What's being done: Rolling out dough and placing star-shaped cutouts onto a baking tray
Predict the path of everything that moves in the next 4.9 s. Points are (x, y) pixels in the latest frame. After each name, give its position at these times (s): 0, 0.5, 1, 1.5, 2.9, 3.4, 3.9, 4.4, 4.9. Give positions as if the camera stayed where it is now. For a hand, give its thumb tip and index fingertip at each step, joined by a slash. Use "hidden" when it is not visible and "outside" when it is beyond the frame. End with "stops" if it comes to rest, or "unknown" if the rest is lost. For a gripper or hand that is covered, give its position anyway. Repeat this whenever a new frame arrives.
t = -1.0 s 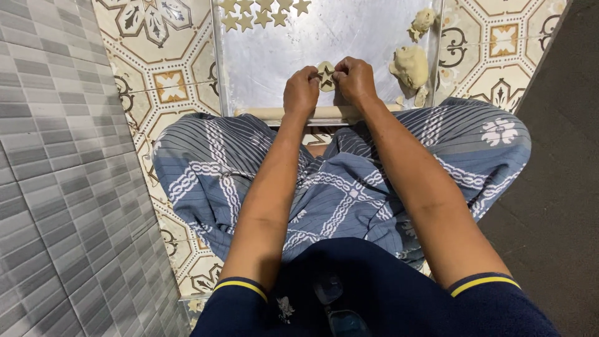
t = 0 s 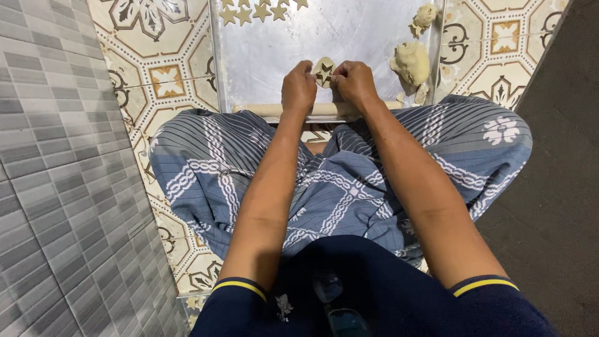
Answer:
left hand: (307, 77)/(311, 66) (312, 75)/(315, 72) (311, 75)/(313, 67) (314, 72)/(315, 71) (313, 66)/(313, 67) (316, 68)/(317, 70) (318, 67)/(319, 71) (294, 52)/(293, 47) (275, 45)/(271, 40)
right hand: (337, 80)/(336, 80) (334, 80)/(334, 81) (342, 74)/(340, 72) (339, 76)/(338, 78) (339, 70)/(338, 76) (333, 74)/(334, 77) (335, 74)/(337, 79) (340, 44)/(346, 42) (298, 8)/outside

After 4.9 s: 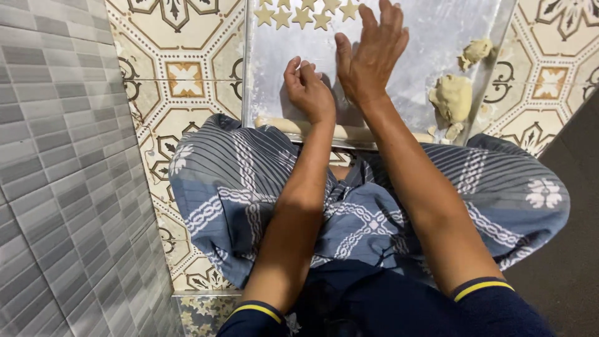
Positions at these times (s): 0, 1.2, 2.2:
left hand: (304, 65)/(300, 57) (301, 67)/(296, 58) (350, 100)/(333, 83)
right hand: (337, 33)/(361, 9) (338, 47)/(357, 28) (358, 96)/(366, 81)

